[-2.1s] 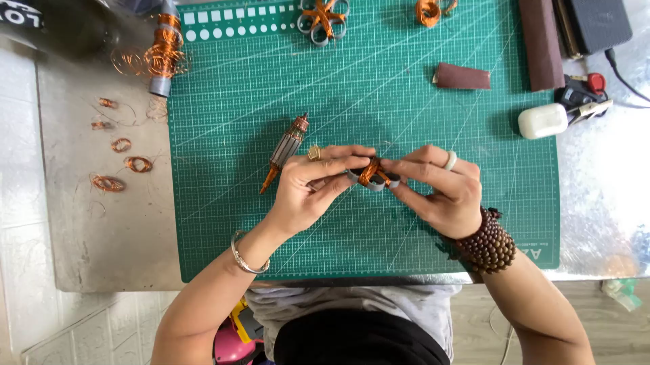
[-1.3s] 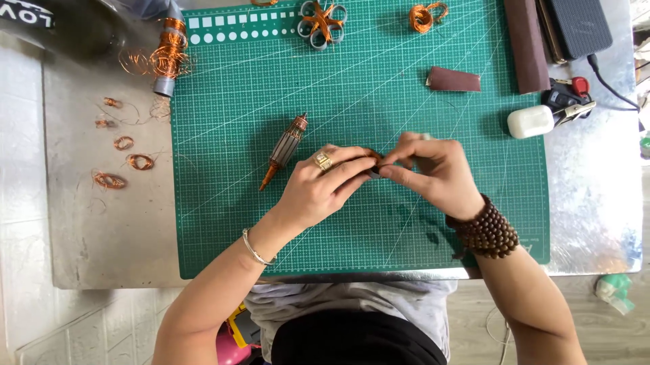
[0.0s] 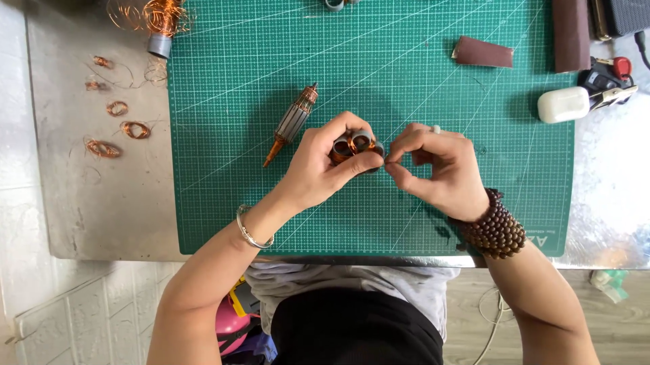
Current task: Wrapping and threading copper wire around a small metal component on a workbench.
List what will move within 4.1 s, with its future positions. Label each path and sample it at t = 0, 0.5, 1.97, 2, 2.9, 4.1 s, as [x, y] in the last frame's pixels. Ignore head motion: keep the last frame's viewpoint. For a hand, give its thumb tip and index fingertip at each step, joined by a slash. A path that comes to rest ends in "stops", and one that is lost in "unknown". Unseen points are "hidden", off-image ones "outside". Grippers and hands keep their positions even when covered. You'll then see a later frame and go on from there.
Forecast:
grey ring cluster wound with copper: [355, 148] [360, 151] [313, 177] [313, 179] [337, 199] [272, 198]
thin copper wire strand: [386, 162] [387, 157] [408, 184] [408, 185] [365, 198] [415, 195]
left hand: [384, 161]/[377, 144] [382, 165]/[380, 146] [341, 186]/[336, 161] [341, 188]/[336, 163] [360, 210]/[358, 180] [294, 199]/[296, 186]
right hand: [383, 166]/[389, 165] [390, 156]/[393, 158] [488, 193]/[491, 194] [490, 190]/[492, 191] [369, 215]/[362, 192] [518, 194]/[513, 194]

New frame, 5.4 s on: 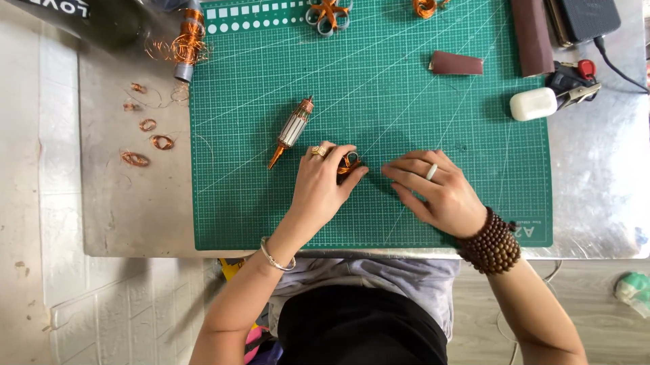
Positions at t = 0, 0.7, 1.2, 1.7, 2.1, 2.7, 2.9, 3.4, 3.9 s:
small motor armature: [294, 129] [294, 129] [294, 129] [294, 129] [294, 129] [294, 129] [294, 129] [299, 118] [319, 137]
thin copper wire strand: [376, 168] [372, 164] [330, 165] [322, 150] [329, 145] [334, 145] [333, 149] [351, 137] [360, 125]
left hand: [364, 168]/[353, 150] [345, 170]/[352, 164] [321, 173]/[331, 169] [305, 157]/[311, 158] [315, 153]/[320, 156] [318, 156]/[319, 147] [321, 153]/[325, 153] [316, 127]/[292, 109] [329, 140]/[332, 129]
right hand: [393, 182]/[385, 174] [393, 161]/[391, 169] [337, 167]/[333, 166] [335, 148]/[329, 146] [338, 147]/[335, 140] [347, 147]/[345, 144] [347, 151]/[344, 149] [363, 135]/[357, 137] [366, 130]/[367, 126]

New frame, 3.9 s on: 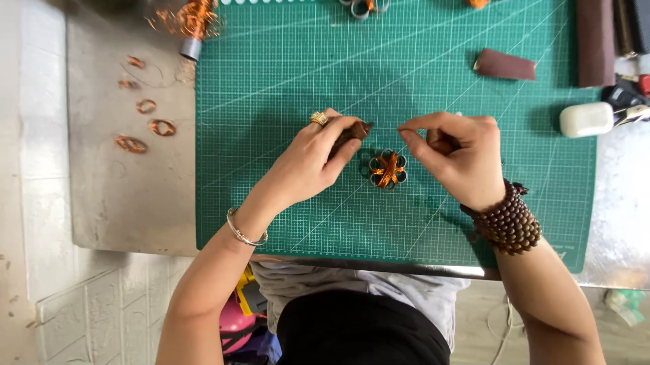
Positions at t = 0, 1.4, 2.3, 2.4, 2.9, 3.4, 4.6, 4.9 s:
small motor armature: [345, 138] [350, 154] [351, 157] [351, 156] [350, 156] [356, 159] [402, 130] [402, 94]
thin copper wire strand: [396, 129] [375, 149] [373, 153] [375, 151] [380, 147] [380, 155] [454, 119] [462, 80]
left hand: [358, 143]/[360, 129] [362, 154]/[369, 141] [364, 156]/[369, 149] [361, 155]/[369, 149] [362, 158]/[366, 147] [371, 165]/[371, 151] [435, 142]/[445, 105] [439, 99]/[447, 68]
right hand: [402, 135]/[404, 131] [387, 152]/[381, 149] [383, 155]/[385, 153] [383, 151]/[381, 150] [391, 154]/[387, 147] [387, 159]/[390, 158] [465, 119]/[477, 130] [466, 79]/[486, 85]

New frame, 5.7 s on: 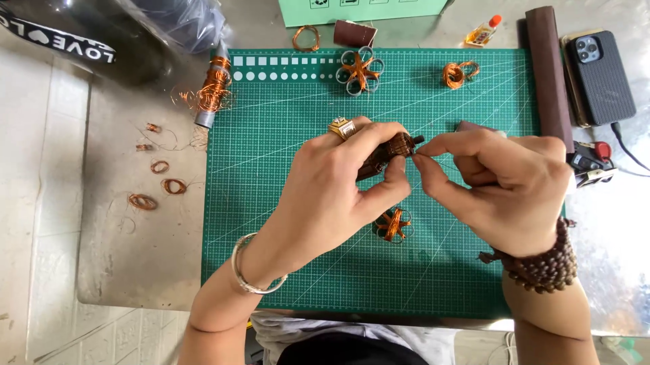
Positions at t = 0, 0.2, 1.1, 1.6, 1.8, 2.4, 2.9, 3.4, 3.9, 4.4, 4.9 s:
small motor armature: [378, 159] [379, 164] [380, 171] [382, 167] [378, 166] [378, 166] [401, 183] [411, 195] [379, 169] [384, 141] [403, 176]
thin copper wire strand: [413, 154] [419, 157] [413, 166] [411, 165] [413, 161] [421, 161] [425, 175] [431, 170] [410, 151] [404, 164] [414, 166]
left hand: [402, 162]/[403, 138] [394, 182]/[407, 135] [404, 178]/[408, 145] [400, 177]/[406, 153] [399, 173]/[406, 149] [407, 173]/[409, 155] [414, 186]/[422, 164] [416, 203]/[414, 183] [397, 177]/[398, 143] [387, 139]/[383, 136] [401, 174]/[396, 165]
right hand: [419, 151]/[430, 155] [419, 156]/[433, 157] [416, 163]/[434, 172] [415, 163]/[432, 169] [411, 158]/[434, 162] [426, 158]/[438, 163] [437, 170]/[441, 166] [435, 154]/[443, 152] [407, 154]/[417, 157] [415, 174]/[415, 172] [424, 155]/[434, 157]

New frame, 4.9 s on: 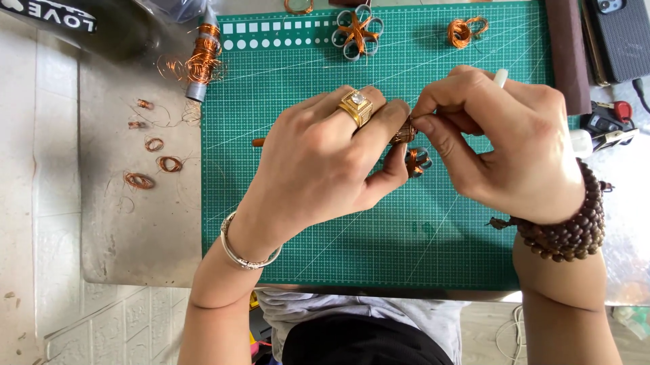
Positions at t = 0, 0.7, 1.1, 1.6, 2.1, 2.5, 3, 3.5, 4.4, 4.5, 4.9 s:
small motor armature: [399, 136] [397, 141] [380, 133] [346, 127] [342, 121] [335, 108] [363, 143] [375, 166] [372, 172] [371, 173] [383, 182]
thin copper wire strand: [411, 125] [409, 117] [403, 116] [400, 116] [399, 107] [391, 102] [399, 125] [407, 140] [407, 149] [407, 149] [411, 161]
left hand: [398, 134]/[391, 123] [397, 146]/[395, 117] [394, 138]/[395, 121] [392, 134]/[381, 107] [385, 123]/[373, 99] [377, 107]/[367, 81] [394, 148]/[386, 123] [392, 167]/[383, 154] [398, 176]/[390, 154] [393, 176]/[389, 156] [396, 182]/[389, 168]
right hand: [423, 112]/[433, 113] [415, 104]/[419, 104] [411, 107]/[406, 110] [403, 119]/[415, 114] [405, 111]/[407, 101] [409, 117]/[406, 110] [412, 117]/[416, 114] [420, 115]/[416, 124] [420, 124]/[419, 126] [417, 122]/[419, 126] [409, 124]/[406, 132]

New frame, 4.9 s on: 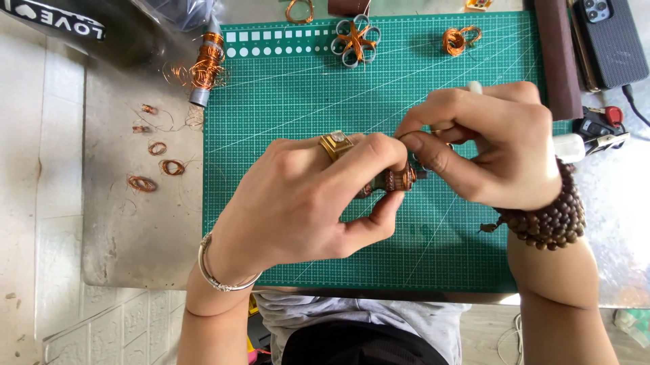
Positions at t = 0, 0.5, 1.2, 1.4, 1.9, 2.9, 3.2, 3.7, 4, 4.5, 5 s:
small motor armature: [382, 181] [344, 138] [343, 128] [347, 119] [325, 98] [387, 118] [388, 116] [382, 119] [399, 116] [397, 129] [405, 129]
thin copper wire strand: [408, 162] [395, 127] [388, 122] [392, 117] [385, 103] [405, 104] [407, 103] [418, 102] [423, 104] [427, 110] [428, 113]
left hand: [394, 182]/[387, 168] [384, 143]/[369, 124] [378, 128]/[386, 111] [371, 115]/[398, 100] [367, 96]/[390, 75] [383, 101]/[418, 76] [385, 98]/[417, 78] [401, 123]/[415, 63] [403, 121]/[414, 68] [416, 132]/[417, 98] [420, 136]/[419, 103]
right hand: [406, 128]/[404, 135] [404, 127]/[408, 130] [398, 124]/[401, 126] [398, 126]/[403, 124] [391, 127]/[383, 147] [416, 105]/[443, 110] [419, 103]/[440, 113] [420, 107]/[445, 110] [427, 110]/[446, 110] [437, 118]/[442, 110] [434, 114]/[444, 119]

